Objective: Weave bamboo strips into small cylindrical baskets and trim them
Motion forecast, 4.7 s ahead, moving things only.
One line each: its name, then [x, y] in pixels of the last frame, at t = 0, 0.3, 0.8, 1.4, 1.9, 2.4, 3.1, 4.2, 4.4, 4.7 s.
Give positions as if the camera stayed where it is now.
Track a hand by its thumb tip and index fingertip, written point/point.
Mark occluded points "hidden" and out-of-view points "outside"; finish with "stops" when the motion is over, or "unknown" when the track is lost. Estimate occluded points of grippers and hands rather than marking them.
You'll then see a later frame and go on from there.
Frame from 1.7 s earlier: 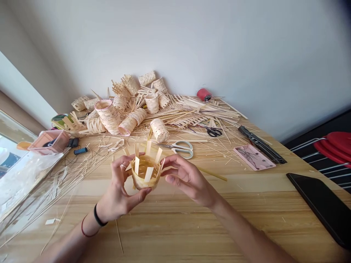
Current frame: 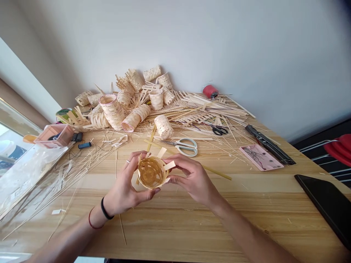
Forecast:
partly woven small bamboo basket: [151, 172] [150, 171] [147, 170] [147, 171] [148, 175] [147, 174] [150, 176] [152, 176] [148, 170] [144, 168]
left hand: [158, 187]/[152, 157] [156, 186]/[151, 157] [156, 182]/[151, 163] [159, 188]/[153, 161] [157, 186]/[149, 161] [154, 186]/[150, 160] [156, 190]/[155, 163] [159, 187]/[155, 160] [155, 179]/[148, 157] [158, 176]/[141, 155]
right hand: [163, 179]/[158, 164] [163, 178]/[155, 167] [161, 174]/[157, 168] [161, 176]/[158, 169] [161, 178]/[156, 167] [164, 174]/[156, 170] [165, 174]/[162, 173] [161, 179]/[161, 172] [162, 173]/[164, 168] [159, 178]/[158, 171]

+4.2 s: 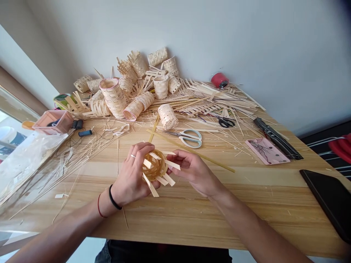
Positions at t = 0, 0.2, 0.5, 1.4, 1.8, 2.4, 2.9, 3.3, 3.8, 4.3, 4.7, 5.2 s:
partly woven small bamboo basket: [155, 165] [151, 159] [147, 157] [150, 158] [149, 158] [150, 157] [152, 160] [154, 161] [153, 160] stops
left hand: [161, 176]/[159, 149] [157, 168]/[151, 146] [161, 166]/[145, 144] [162, 169]/[148, 144] [160, 166]/[147, 145] [160, 166]/[147, 147] [159, 168]/[146, 148] [155, 169]/[152, 146] [158, 167]/[151, 145] [163, 173]/[152, 146] stops
right hand: [165, 168]/[165, 162] [166, 163]/[167, 157] [162, 167]/[162, 160] [169, 162]/[166, 154] [166, 162]/[163, 156] [165, 161]/[168, 161] [168, 164]/[170, 169] [165, 167]/[169, 169] [165, 166]/[170, 170] [162, 168]/[161, 150] [161, 170]/[161, 156] [163, 169]/[160, 153]

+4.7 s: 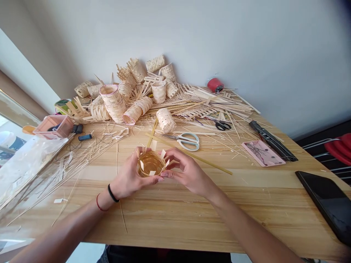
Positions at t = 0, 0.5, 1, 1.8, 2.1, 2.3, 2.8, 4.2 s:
partly woven small bamboo basket: [151, 164] [151, 163] [151, 158] [153, 159] [150, 161] [149, 163] [148, 167] [152, 172]
left hand: [162, 178]/[152, 151] [161, 178]/[150, 151] [160, 173]/[147, 149] [154, 166]/[150, 148] [133, 150]/[148, 148] [141, 158]/[149, 152] [147, 167]/[147, 154] [141, 159]/[148, 159]
right hand: [159, 174]/[160, 160] [162, 173]/[158, 157] [160, 168]/[158, 153] [158, 169]/[157, 151] [156, 174]/[156, 154] [154, 177]/[155, 156] [154, 178]/[153, 158] [154, 184]/[149, 160]

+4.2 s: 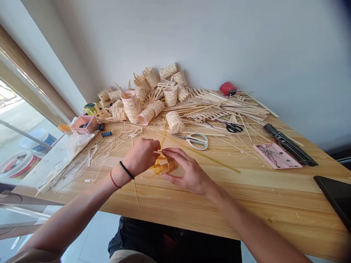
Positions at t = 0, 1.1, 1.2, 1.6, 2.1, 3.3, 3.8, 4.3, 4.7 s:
partly woven small bamboo basket: [163, 164] [153, 153] [152, 152] [166, 149] [160, 153] [154, 151] [160, 155] [163, 157] [164, 158]
left hand: [154, 153]/[159, 153] [150, 146]/[145, 137] [151, 144]/[146, 137] [159, 144]/[157, 149] [165, 170]/[163, 145] [162, 160]/[152, 139] [166, 164]/[159, 141] [163, 162]/[162, 144] [166, 165]/[164, 147]
right hand: [164, 173]/[160, 152] [162, 162]/[160, 150] [161, 164]/[159, 147] [168, 158]/[169, 139] [164, 164]/[164, 145] [174, 170]/[169, 167] [169, 166]/[164, 167] [170, 168]/[162, 166] [169, 170]/[161, 169]

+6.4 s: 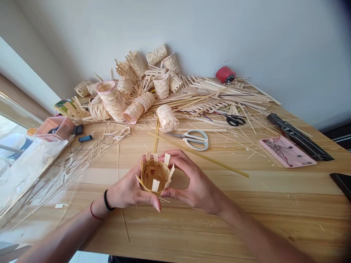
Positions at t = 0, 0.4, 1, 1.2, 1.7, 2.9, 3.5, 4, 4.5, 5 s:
partly woven small bamboo basket: [155, 176] [152, 173] [153, 170] [161, 157] [158, 163] [156, 161] [156, 161] [158, 165] [158, 164] [155, 164]
left hand: [166, 210]/[167, 159] [158, 192]/[165, 158] [126, 152]/[152, 149] [146, 183]/[141, 142] [147, 173]/[149, 150] [149, 173]/[148, 145] [150, 175]/[147, 146] [149, 177]/[148, 150] [150, 176]/[145, 148] [158, 185]/[149, 151]
right hand: [157, 195]/[156, 163] [158, 196]/[157, 152] [159, 192]/[161, 155] [164, 176]/[170, 144] [162, 179]/[165, 148] [162, 180]/[173, 142] [161, 183]/[172, 143] [161, 189]/[171, 152] [160, 187]/[170, 149] [159, 185]/[162, 161]

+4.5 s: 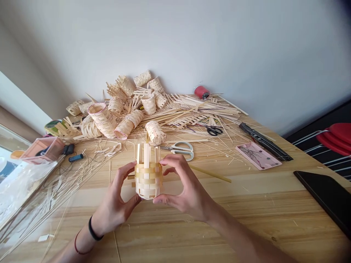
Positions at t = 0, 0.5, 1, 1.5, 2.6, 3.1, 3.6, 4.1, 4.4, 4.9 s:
partly woven small bamboo basket: [148, 178] [146, 179] [138, 178] [139, 174] [129, 171] [130, 170] [134, 182] [133, 183] [132, 182] [126, 171]
long pale flat bamboo strip: hidden hidden hidden hidden [206, 97] [160, 150] [166, 143] [150, 152] [147, 152] [151, 150]
left hand: [143, 191]/[136, 164] [150, 200]/[140, 166] [141, 185]/[137, 164] [141, 183]/[140, 163] [135, 180]/[130, 159] [138, 177]/[129, 158] [131, 184]/[134, 162] [129, 183]/[135, 162] [129, 182]/[133, 162] [134, 176]/[121, 161]
right hand: [151, 203]/[158, 163] [151, 201]/[152, 175] [178, 167]/[171, 168] unknown

